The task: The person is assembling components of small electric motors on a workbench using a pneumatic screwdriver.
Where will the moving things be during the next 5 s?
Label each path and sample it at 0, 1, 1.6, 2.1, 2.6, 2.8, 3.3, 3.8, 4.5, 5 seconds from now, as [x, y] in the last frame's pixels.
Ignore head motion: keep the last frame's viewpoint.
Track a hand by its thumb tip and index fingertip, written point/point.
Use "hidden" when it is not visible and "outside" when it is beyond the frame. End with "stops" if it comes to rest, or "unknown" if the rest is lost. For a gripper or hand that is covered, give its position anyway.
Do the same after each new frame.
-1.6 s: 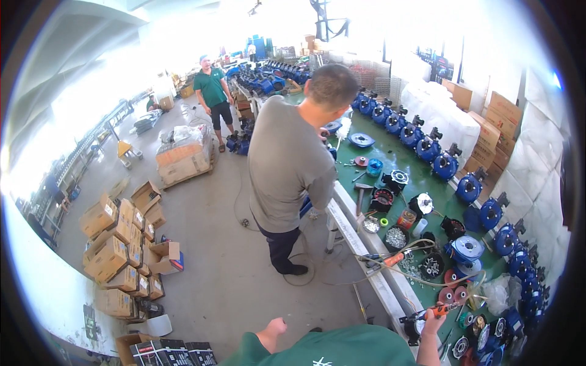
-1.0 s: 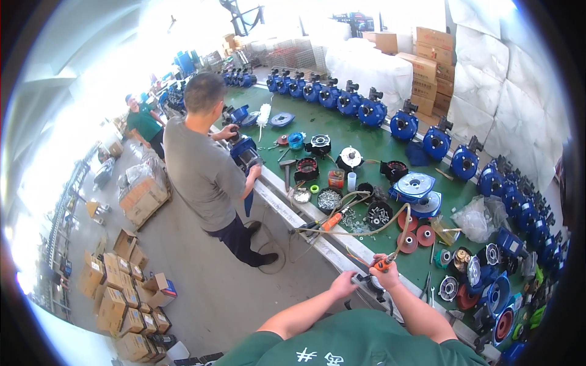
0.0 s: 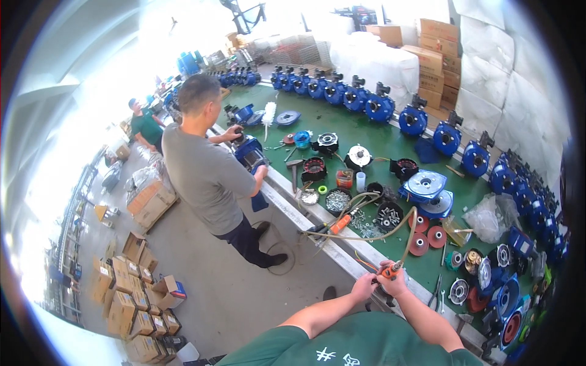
orange pneumatic screwdriver: [387, 272] [393, 271] [394, 270] [394, 269] [392, 269] [391, 269] [394, 268] [402, 262] [412, 262] [417, 259]
yellowish air hose: [385, 235] [389, 235] [388, 235] [388, 234] [384, 235] [384, 234] [385, 232] [392, 229] [398, 228] [408, 238]
right hand: [378, 278]/[381, 267] [380, 276]/[385, 265] [382, 276]/[386, 263] [382, 275]/[385, 264] [382, 276]/[384, 265] [381, 276]/[384, 265] [383, 274]/[388, 261] [390, 270]/[395, 255] [399, 268]/[404, 251] [414, 259]/[414, 247]

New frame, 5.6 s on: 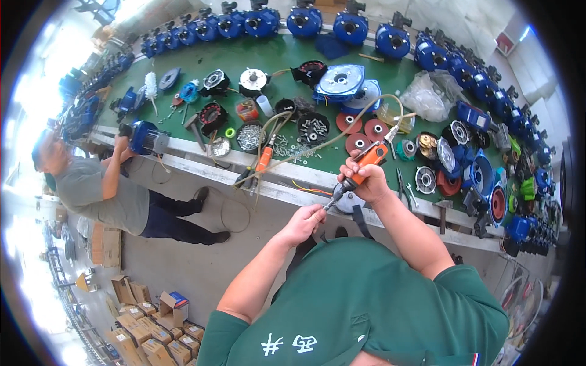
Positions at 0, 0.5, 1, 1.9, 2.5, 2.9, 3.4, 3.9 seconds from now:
orange pneumatic screwdriver: [365, 165] [377, 156] [367, 166] [356, 171] [366, 171] [370, 173] [375, 165] [377, 162]
left hand: [325, 210]/[325, 220] [298, 185]/[302, 189] [312, 178]/[316, 177] [347, 192]/[342, 179] [346, 184]/[350, 178] [347, 185]/[349, 182] [350, 183]/[352, 181] [351, 180]/[352, 177]
right hand: [362, 173]/[354, 154] [360, 165]/[362, 149] [350, 172]/[355, 157] [344, 177]/[345, 165] [352, 178]/[353, 162] [354, 179]/[357, 162] [361, 172]/[364, 156] [365, 165]/[368, 149]

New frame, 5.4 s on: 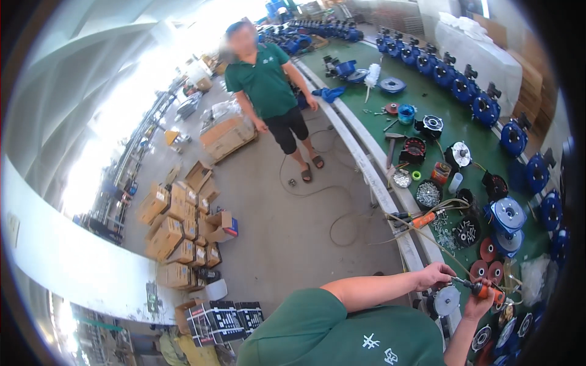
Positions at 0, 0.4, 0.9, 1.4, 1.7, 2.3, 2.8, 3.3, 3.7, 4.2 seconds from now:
yellowish air hose: [451, 254] [459, 266] [467, 270] [468, 261] [469, 261] [471, 259] [473, 255] [474, 259] [475, 259] [475, 254]
long metal screws: [453, 276] [446, 278] [444, 284] [438, 285] [437, 282] [409, 237] [396, 137] [382, 66] [401, 166] [400, 257]
left hand: [449, 279]/[454, 277] [442, 279]/[448, 276] [437, 278]/[439, 279] [443, 276]/[440, 287] [440, 276]/[438, 286] [411, 230]/[412, 236] [391, 130]/[397, 131] [375, 59]/[375, 54] [417, 189]/[418, 191] [402, 250]/[406, 252]
right hand: [488, 288]/[491, 279] [487, 286]/[491, 273] [485, 291]/[491, 279] [479, 287]/[486, 274] [478, 285]/[485, 272] [476, 284]/[485, 271] [479, 279]/[487, 267] stops

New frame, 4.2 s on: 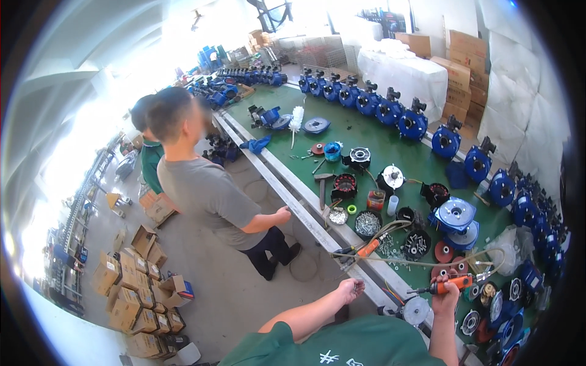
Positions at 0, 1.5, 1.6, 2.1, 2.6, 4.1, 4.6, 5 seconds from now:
orange pneumatic screwdriver: [451, 285] [451, 287] [451, 287] [450, 285] [452, 289] [451, 295] stops
left hand: [357, 281]/[362, 281] [368, 289]/[372, 283] [368, 289]/[372, 284] [362, 291]/[364, 287] [367, 282]/[371, 280] [348, 194]/[351, 196] [365, 288]/[366, 285] [384, 256]/[387, 255]
right hand: [445, 286]/[452, 271] [446, 286]/[451, 272] [446, 285]/[452, 271] [445, 284]/[451, 271] [445, 289]/[452, 275] [444, 298]/[453, 283] stops

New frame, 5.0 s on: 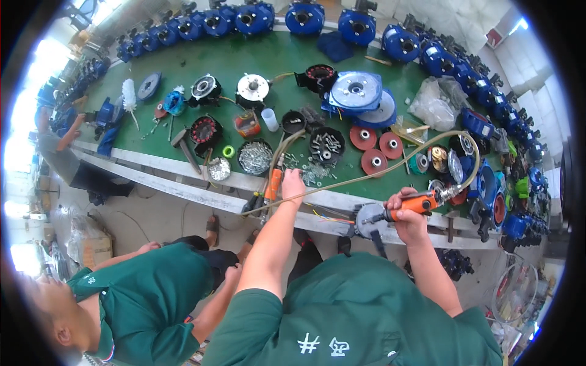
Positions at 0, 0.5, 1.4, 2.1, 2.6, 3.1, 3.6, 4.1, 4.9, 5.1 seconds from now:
orange pneumatic screwdriver: [414, 206] [413, 208] [424, 216] [377, 226] [377, 229] [373, 228] [377, 224] [384, 225] [407, 206] [405, 203]
yellowish air hose: [375, 174] [369, 180] [384, 181] [338, 195] [349, 194] [342, 197] [344, 192] [346, 195] [363, 188] [358, 189]
left hand: [298, 177]/[300, 173] [308, 178]/[306, 169] [340, 234]/[347, 208] [360, 240]/[357, 235] [362, 238]/[359, 231] [355, 232]/[356, 227] [356, 231]/[356, 225] [361, 231]/[359, 229] [368, 247]/[366, 238] [354, 237]/[354, 232]
right hand: [400, 216]/[404, 192] [403, 215]/[406, 192] [408, 225]/[411, 204] [365, 238]/[364, 223] [367, 240]/[364, 227] [364, 236]/[362, 226] [366, 234]/[366, 221] [373, 236]/[373, 218] [402, 211]/[397, 192] [398, 210]/[395, 189]

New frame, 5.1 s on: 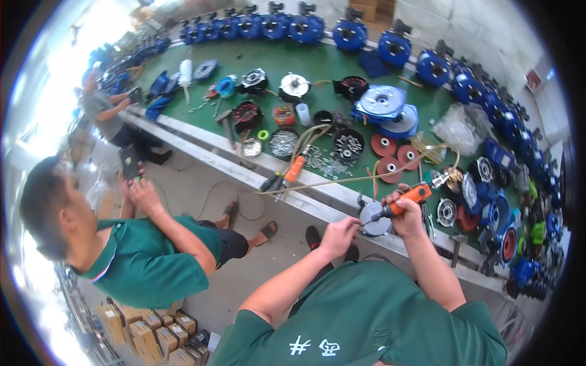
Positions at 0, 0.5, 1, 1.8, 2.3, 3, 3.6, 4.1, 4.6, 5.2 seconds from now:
orange pneumatic screwdriver: [407, 199] [427, 205] [422, 223] [397, 232] [402, 227] [425, 222] [417, 218] [369, 194] [344, 164] [296, 162]
yellowish air hose: [366, 178] [388, 174] [393, 184] [359, 191] [365, 187] [389, 184] [385, 179] [346, 156] [294, 149] [292, 135]
left hand: [355, 226]/[357, 222] [316, 182]/[314, 179] [345, 204]/[344, 195] [381, 235]/[387, 225] [383, 232]/[387, 224] [348, 216]/[346, 211] [315, 177]/[315, 175] [306, 195]/[294, 179] [250, 213]/[250, 210] [274, 205]/[267, 195]
right hand: [399, 204]/[400, 186] [410, 210]/[416, 192] [406, 228]/[412, 212] [386, 239]/[385, 227] [388, 234]/[391, 221] [406, 229]/[412, 210] [395, 226]/[400, 204] [354, 209]/[350, 189] [333, 182]/[329, 155] [289, 165]/[293, 149]

